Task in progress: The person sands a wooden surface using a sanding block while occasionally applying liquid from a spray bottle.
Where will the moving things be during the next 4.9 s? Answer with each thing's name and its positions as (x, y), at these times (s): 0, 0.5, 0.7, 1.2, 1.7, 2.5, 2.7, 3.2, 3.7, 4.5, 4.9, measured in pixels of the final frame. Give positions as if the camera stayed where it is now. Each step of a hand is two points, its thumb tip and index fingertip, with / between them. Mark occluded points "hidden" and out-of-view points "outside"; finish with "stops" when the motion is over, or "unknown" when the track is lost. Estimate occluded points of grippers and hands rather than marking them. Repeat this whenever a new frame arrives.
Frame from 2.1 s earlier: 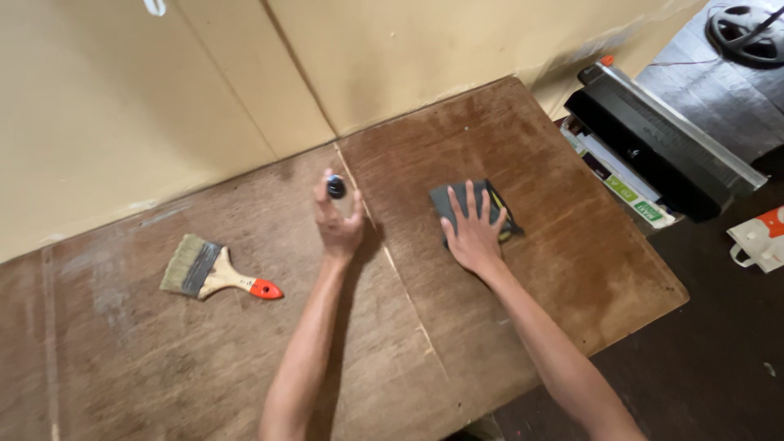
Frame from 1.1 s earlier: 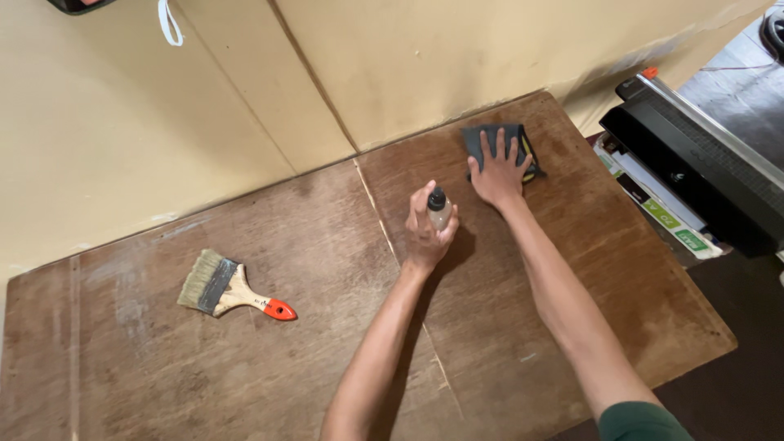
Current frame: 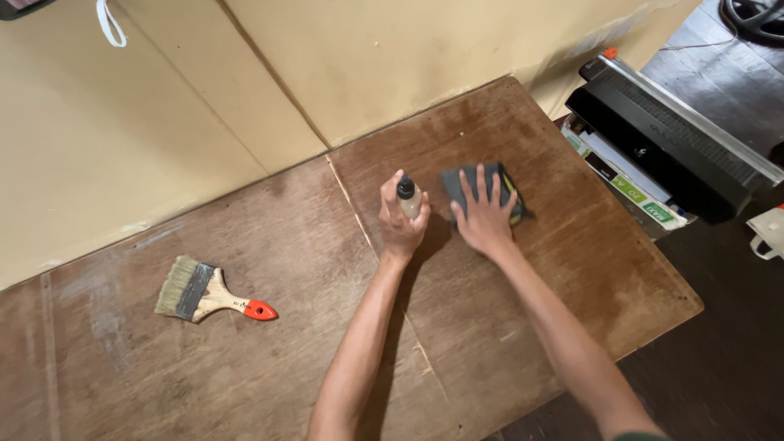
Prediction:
clear spray bottle with black nozzle: (409, 201) (411, 202) (410, 200) (405, 213) (311, 226) (298, 218) (291, 220) (261, 246) (248, 247) (289, 209) (286, 239)
folded gray and yellow cloth: (484, 196) (471, 127) (468, 128) (474, 220) (440, 270) (418, 256) stops
left hand: (424, 195)/(396, 174) (428, 196)/(398, 175) (426, 195)/(396, 173) (422, 204)/(388, 176) (332, 224)/(318, 185) (323, 187)/(325, 156) (316, 187)/(315, 161) (296, 201)/(287, 174) (200, 241)/(199, 254) (307, 215)/(295, 177) (309, 220)/(310, 188)
right hand: (454, 206)/(464, 173) (445, 136)/(457, 109) (443, 140)/(454, 111) (449, 235)/(454, 199) (417, 288)/(418, 249) (397, 277)/(396, 239) stops

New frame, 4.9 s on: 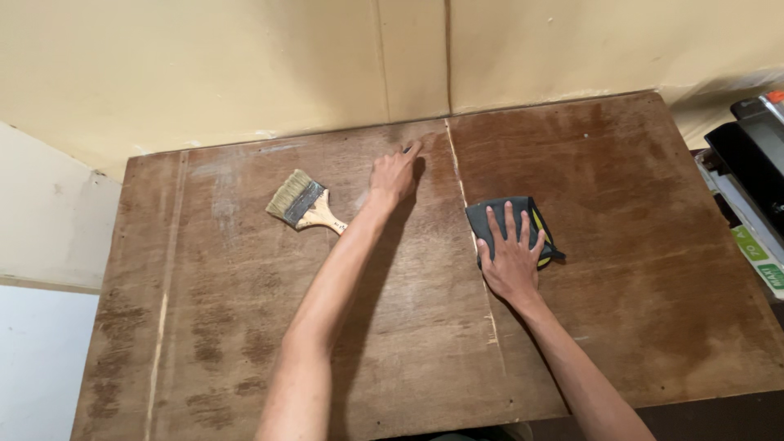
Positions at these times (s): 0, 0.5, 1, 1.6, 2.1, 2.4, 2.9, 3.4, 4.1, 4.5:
clear spray bottle with black nozzle: (382, 180) (377, 189) (403, 171) (293, 167) (259, 182) (283, 192) (461, 188) (564, 213) (528, 190) (466, 201)
folded gray and yellow cloth: (510, 232) (510, 232) (510, 232) (510, 232) (510, 232) (510, 232) (510, 232) (497, 230) (482, 227) (310, 179)
wide paintbrush with red-tipped handle: (311, 207) (311, 207) (311, 207) (305, 208) (253, 230) (252, 238) stops
left hand: (408, 169)/(419, 140) (416, 178)/(426, 154) (420, 173)/(411, 130) (304, 158)/(247, 120) (272, 168)/(214, 135) (296, 171)/(244, 140) (448, 169)/(427, 137) (527, 242)/(515, 203) (484, 233)/(488, 216) (295, 193)/(299, 184)
right hand: (480, 243)/(490, 209) (480, 242)/(490, 209) (480, 240)/(492, 206) (339, 227)/(348, 210) (282, 250)/(286, 240) (303, 244)/(318, 209) (447, 198)/(471, 165) (587, 195)/(559, 166) (525, 178)/(551, 118) (451, 196)/(444, 155)

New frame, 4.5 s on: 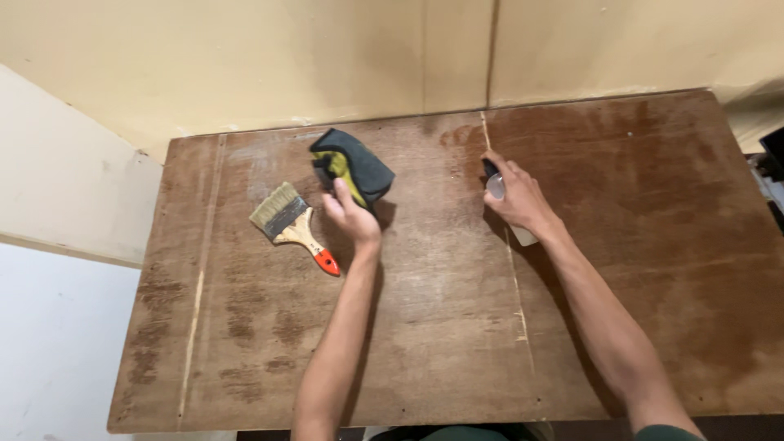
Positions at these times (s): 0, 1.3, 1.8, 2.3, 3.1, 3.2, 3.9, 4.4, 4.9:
clear spray bottle with black nozzle: (505, 200) (431, 188) (495, 142) (454, 147) (540, 209) (556, 207) (495, 197) (630, 170) (618, 174)
folded gray and yellow cloth: (352, 169) (326, 170) (326, 168) (330, 168) (368, 157) (375, 157) (347, 159) (377, 170) (418, 177)
left hand: (336, 182)/(340, 174) (310, 179)/(312, 169) (310, 179)/(314, 170) (313, 179)/(317, 169) (350, 167)/(352, 153) (358, 165)/(360, 152) (328, 173)/(330, 159) (361, 176)/(363, 164) (410, 182)/(409, 172)
right hand: (490, 193)/(486, 152) (421, 190)/(402, 152) (486, 134)/(488, 93) (442, 145)/(434, 103) (524, 203)/(529, 163) (541, 202)/(548, 162) (482, 190)/(491, 148) (619, 156)/(693, 126) (601, 165)/(674, 136)

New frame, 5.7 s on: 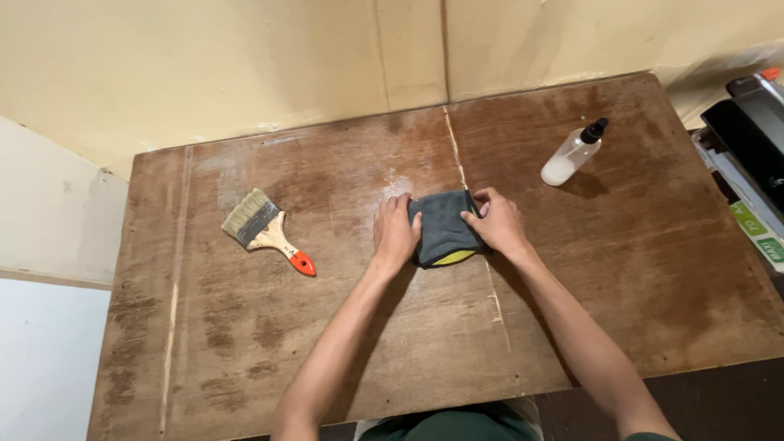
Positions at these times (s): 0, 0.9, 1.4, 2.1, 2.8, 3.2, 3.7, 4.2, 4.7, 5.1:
folded gray and yellow cloth: (445, 228) (431, 192) (425, 120) (423, 154) (412, 218) (400, 150) (390, 126) (393, 164) (400, 248) (381, 179)
left hand: (419, 216)/(410, 196) (432, 204)/(420, 177) (426, 134)/(413, 111) (423, 173)/(411, 147) (413, 235)/(399, 206) (399, 165)/(387, 139) (390, 137)/(376, 114) (394, 179)/(379, 152) (400, 265)/(383, 232) (380, 192)/(365, 167)
right hand: (464, 214)/(478, 198) (435, 206)/(433, 176) (426, 134)/(425, 111) (426, 173)/(425, 146) (415, 236)/(413, 205) (402, 164)/(400, 136) (392, 138)/(390, 113) (398, 179)/(395, 151) (404, 266)/(400, 233) (381, 190)/(381, 164)

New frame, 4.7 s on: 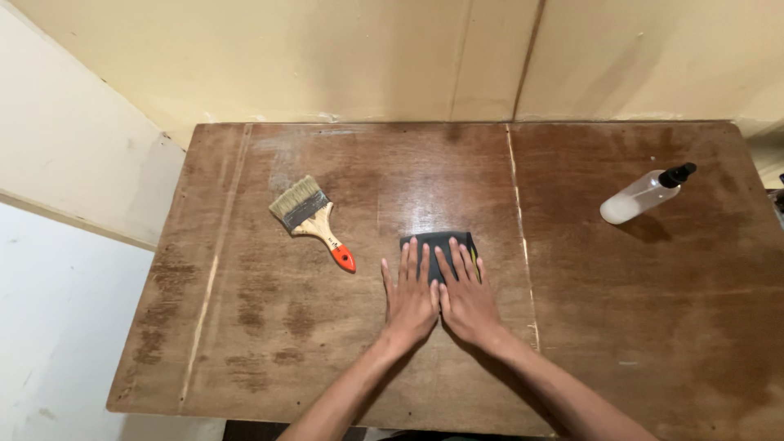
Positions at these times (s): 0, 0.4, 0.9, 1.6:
folded gray and yellow cloth: (439, 266) (427, 191) (419, 139) (429, 208)
left hand: (435, 283)/(423, 247) (424, 204)/(414, 177) (419, 149)/(409, 124) (425, 225)/(415, 192)
right hand: (439, 285)/(440, 250) (426, 203)/(429, 177) (423, 151)/(423, 125) (430, 228)/(431, 196)

